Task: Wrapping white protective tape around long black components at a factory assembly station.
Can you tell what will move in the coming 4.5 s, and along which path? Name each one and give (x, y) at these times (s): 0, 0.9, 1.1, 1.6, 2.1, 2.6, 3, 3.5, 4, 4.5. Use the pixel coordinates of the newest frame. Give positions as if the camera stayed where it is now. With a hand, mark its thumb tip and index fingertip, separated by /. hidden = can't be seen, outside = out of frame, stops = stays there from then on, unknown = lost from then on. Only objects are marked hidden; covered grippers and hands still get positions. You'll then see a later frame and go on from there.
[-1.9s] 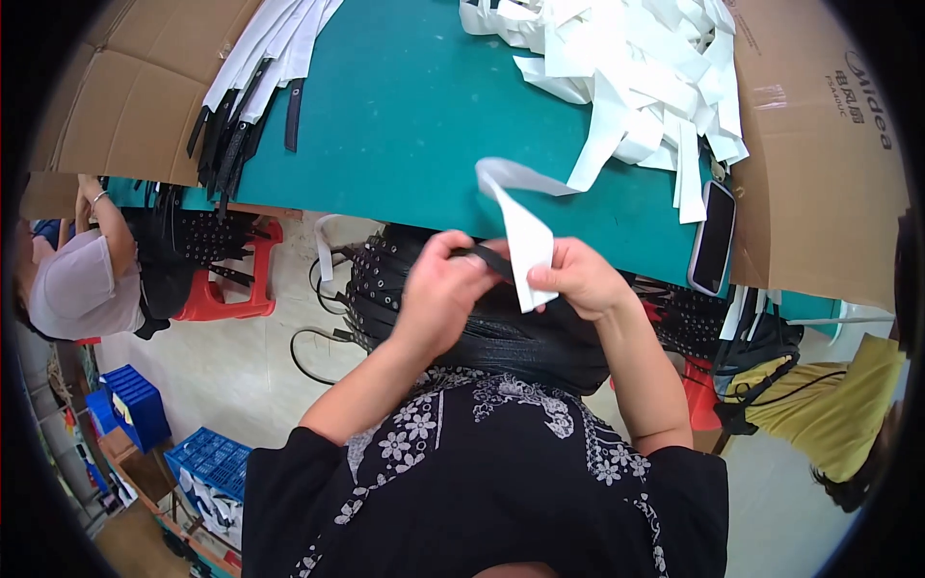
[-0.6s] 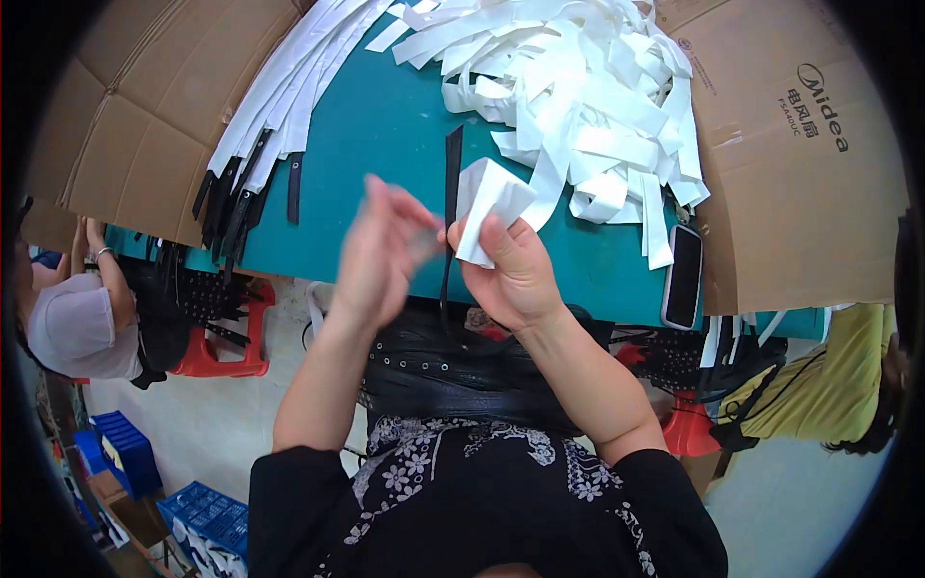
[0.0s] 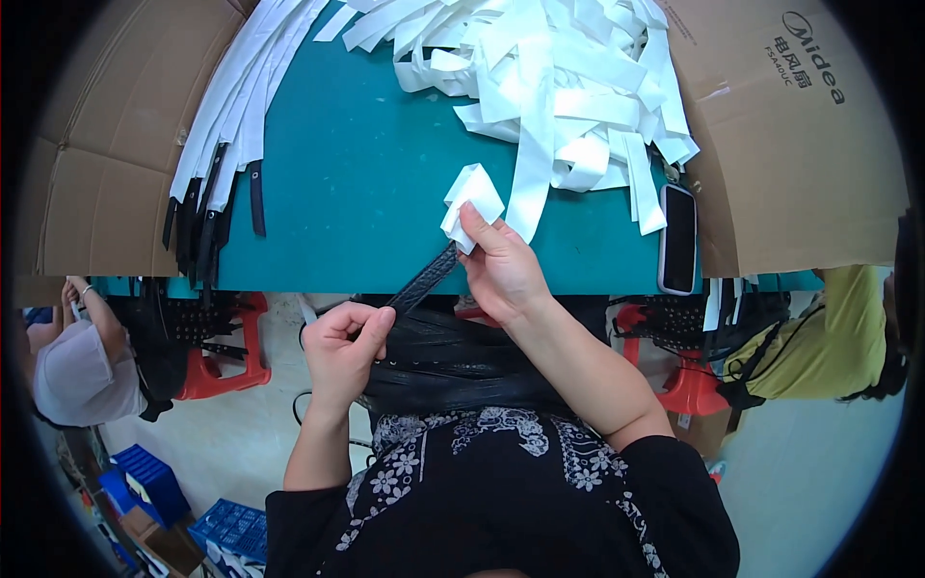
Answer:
black belt with eyelets: (422, 283) (415, 288) (408, 282) (395, 303) (402, 371) (428, 400) (446, 386) (494, 149) (406, 217) (425, 297)
white protective sleeve strip: (526, 199) (523, 211) (523, 216) (513, 230) (494, 260) (506, 255) (515, 236) (465, 187) (468, 58) (450, 123)
left hand: (387, 314)/(387, 325) (382, 315)/(379, 327) (384, 306)/(384, 320) (383, 312)/(386, 320) (397, 374)/(408, 377) (440, 408)/(445, 412) (450, 399)/(458, 394) outside/(512, 52) (395, 229)/(416, 241) (423, 269)/(437, 279)
right hand: (471, 203)/(457, 200) (453, 217)/(440, 215) (440, 232)/(432, 229) (414, 279)/(416, 278) (403, 343)/(401, 343) (428, 389)/(426, 384) (445, 372)/(439, 361) outside (415, 148)/(419, 159) (421, 237)/(421, 239)

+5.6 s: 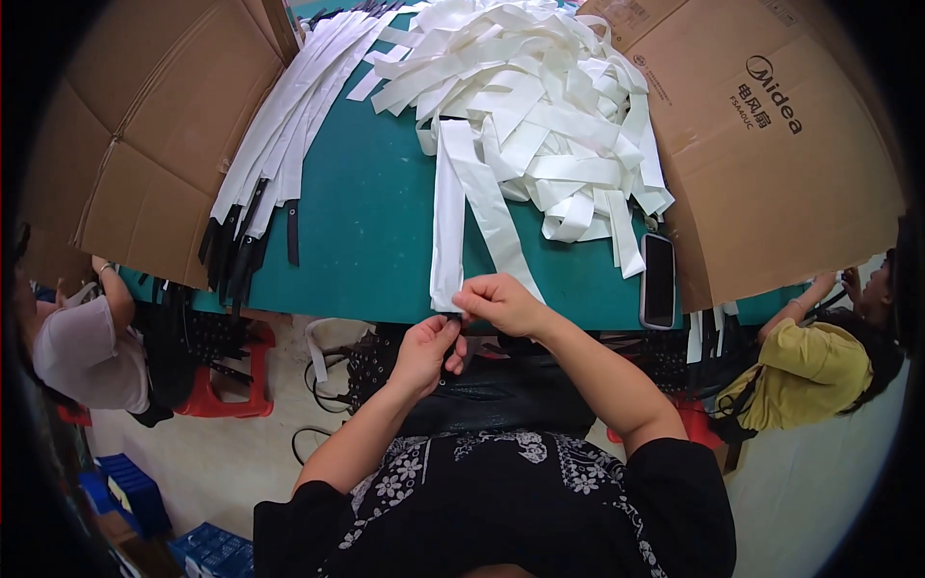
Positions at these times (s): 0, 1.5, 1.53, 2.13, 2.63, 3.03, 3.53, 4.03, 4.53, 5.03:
black belt with eyelets: (451, 329) hidden hidden (472, 331) (485, 307) (469, 324) (471, 306) hidden hidden hidden
white protective sleeve strip: (454, 181) (531, 166) (536, 164) (538, 173) (547, 167) (555, 175) (562, 177) (541, 208) (541, 154) (519, 139)
left hand: (453, 320)/(466, 332) (455, 316)/(462, 324) (461, 313)/(468, 322) (486, 282)/(497, 297) (486, 293)/(493, 303) (480, 284)/(485, 297) (470, 306)/(479, 316) (442, 340)/(452, 332) (449, 324)/(458, 319) (473, 281)/(481, 276)
right hand: (463, 285)/(471, 303) outside (572, 0)/outside (503, 258)/(499, 265) (503, 253)/(503, 252) (485, 269)/(485, 267) (482, 278)/(479, 276) (596, 175)/(603, 171) (595, 54)/(591, 56) (543, 90)/(561, 110)

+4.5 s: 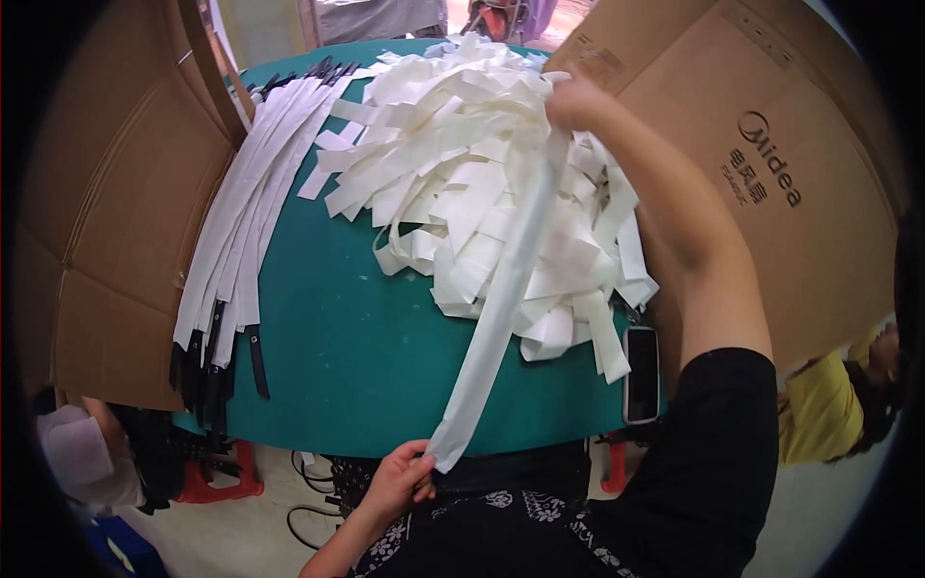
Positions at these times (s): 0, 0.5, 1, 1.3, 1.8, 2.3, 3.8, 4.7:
black belt with eyelets: hidden hidden (477, 399) (477, 423) (488, 370) (477, 433) hidden hidden
white protective sleeve strip: (515, 267) (490, 250) (509, 233) (511, 235) (511, 204) (501, 231) (241, 227) hidden
left hand: (429, 456)/(438, 446) (450, 415)/(458, 404) (471, 402)/(480, 399) (480, 373)/(492, 381) (495, 380)/(505, 392) (483, 406)/(497, 417) (192, 404)/(197, 396) (419, 491)/(416, 478)
right hand: (571, 127)/(567, 128) (515, 188)/(536, 207) (497, 342)/(495, 337) (490, 350)/(486, 350) (493, 313)/(490, 315) (479, 370)/(477, 369) outside/(394, 10) (506, 498)/(504, 488)

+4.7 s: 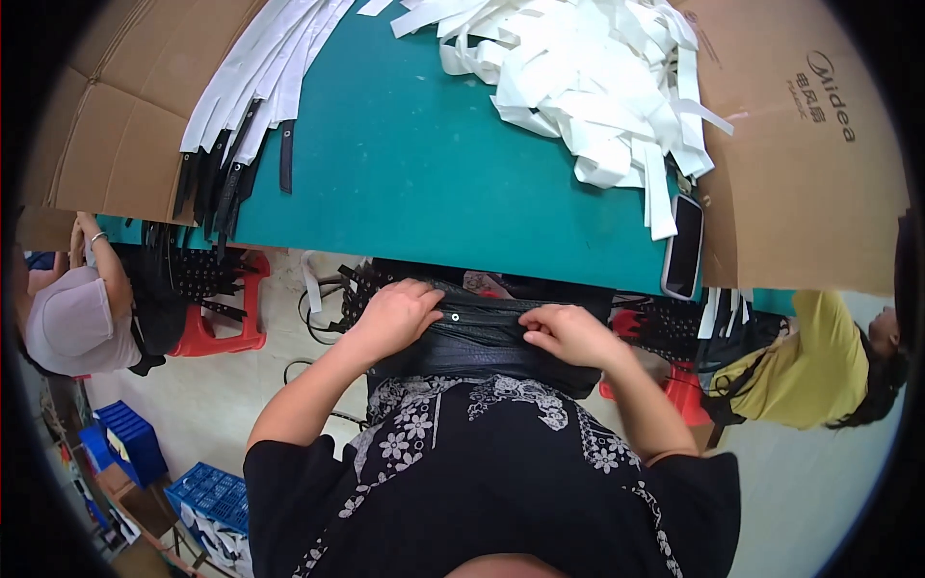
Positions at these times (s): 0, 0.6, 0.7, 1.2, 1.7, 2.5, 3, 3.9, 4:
black belt with eyelets: (484, 316) (444, 281) (506, 293) (600, 222) (629, 224) (688, 246) (559, 258) (560, 248) (560, 248)
white protective sleeve strip: hidden hidden hidden hidden (683, 157) (538, 89) (538, 165) (530, 164) (530, 164)
left hand: (437, 314)/(435, 299) (522, 378)/(521, 371) (549, 384)/(554, 373) (606, 82)/(609, 53) (590, 201)/(601, 198) (498, 197)/(504, 196) (546, 209)/(544, 210) (542, 201)/(537, 207) (542, 201)/(537, 207)
right hand: (531, 336)/(529, 326) (451, 287)/(444, 308) (485, 241)/(470, 262) (607, 206)/(588, 204) (644, 167)/(631, 173) (573, 50)/(601, 82) (565, 266)/(559, 272) (563, 254)/(555, 266) (562, 254)/(554, 266)

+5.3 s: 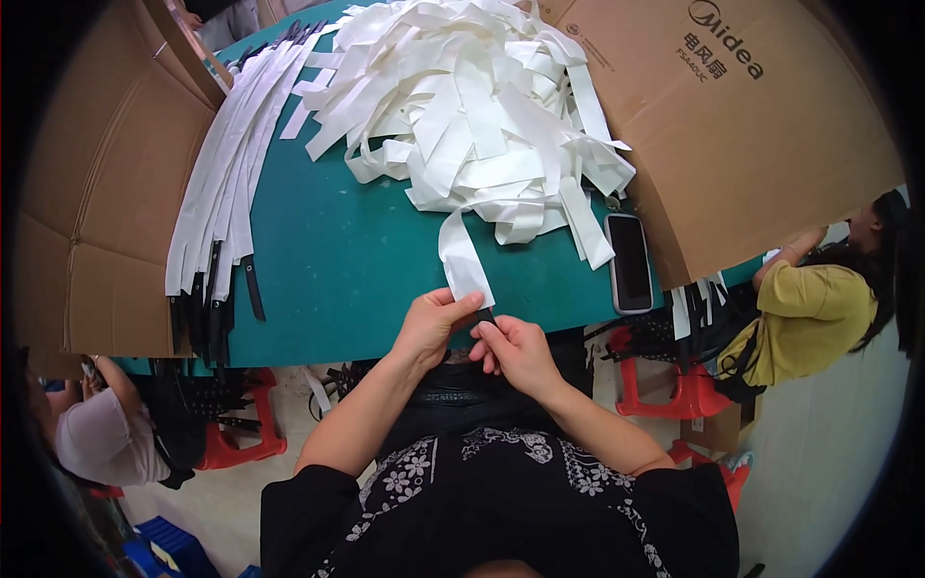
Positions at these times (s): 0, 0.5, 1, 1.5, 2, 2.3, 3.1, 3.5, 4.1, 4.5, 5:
black belt with eyelets: (487, 321) (487, 340) (467, 328) (466, 306) (429, 310) (444, 327) (413, 405) (420, 348) (430, 284) (449, 289) (441, 356)
white protective sleeve strip: (458, 253) (451, 247) (426, 232) (421, 207) (403, 198) (430, 209) (476, 264) (445, 142) (435, 84) (433, 125) (445, 164)
left hand: (479, 297)/(479, 295) (463, 267)/(478, 268) (455, 282)/(464, 265) (389, 275)/(450, 230) (411, 220)/(432, 222) (439, 258)/(462, 265) (437, 354)/(448, 367) (377, 380)/(388, 388) (420, 187)/(432, 197) (446, 306)/(461, 317) (433, 366)/(446, 375)
right hand: (484, 326)/(475, 339) (495, 357)/(489, 363) (469, 335)/(458, 349) (470, 306)/(478, 330) (433, 330)/(421, 332) (442, 321)/(427, 329) (499, 217)/(441, 242) outside (430, 163)/(440, 186) (426, 190)/(436, 198) (422, 271)/(432, 268)

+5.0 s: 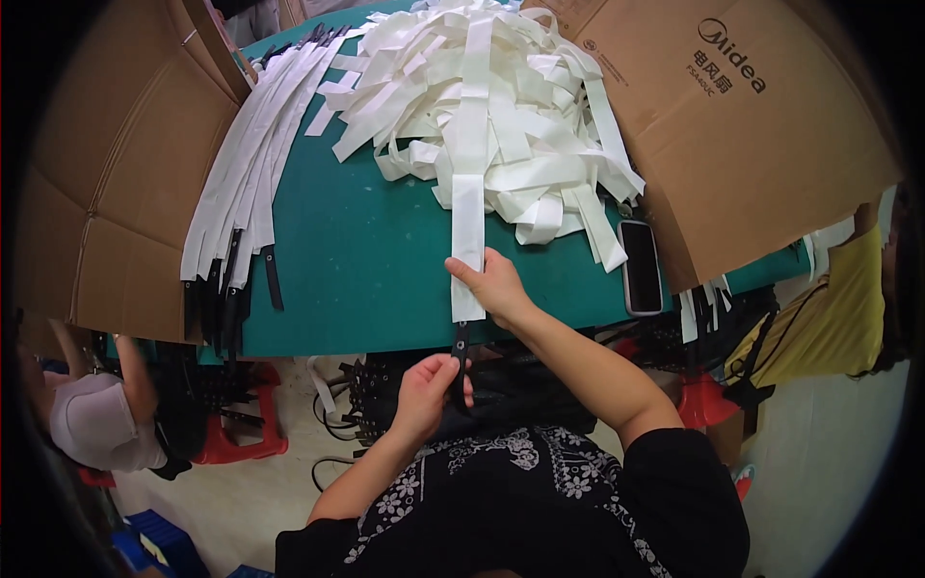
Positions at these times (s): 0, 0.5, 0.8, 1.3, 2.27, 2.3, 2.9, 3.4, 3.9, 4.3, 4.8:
black belt with eyelets: (461, 350) (444, 438) (452, 409) (440, 391) (445, 384) (446, 383) (439, 385) (436, 376) (409, 367) (408, 375) (394, 446)
white protective sleeve strip: (470, 166) (448, 227) (467, 239) (451, 209) (414, 219) (412, 216) (420, 204) (422, 211) (423, 220) (424, 225) (423, 254)
left hand: (454, 359)/(466, 369) (440, 428)/(448, 439) (453, 414)/(464, 418) (440, 400)/(451, 406) (460, 405)/(477, 406) (459, 404)/(477, 407) (437, 381)/(454, 389) (443, 402)/(462, 424) (405, 389)/(420, 394) (401, 395)/(415, 402) (390, 419)/(400, 424)
right hand: (445, 267)/(453, 266) (431, 367)/(437, 362) (427, 346)/(433, 341) (414, 322)/(428, 313) (422, 349)/(440, 347) (422, 349)/(444, 347) (416, 337)/(436, 346) (415, 325)/(442, 337) (396, 325)/(418, 340) (394, 335)/(420, 351) (395, 405)/(413, 403)

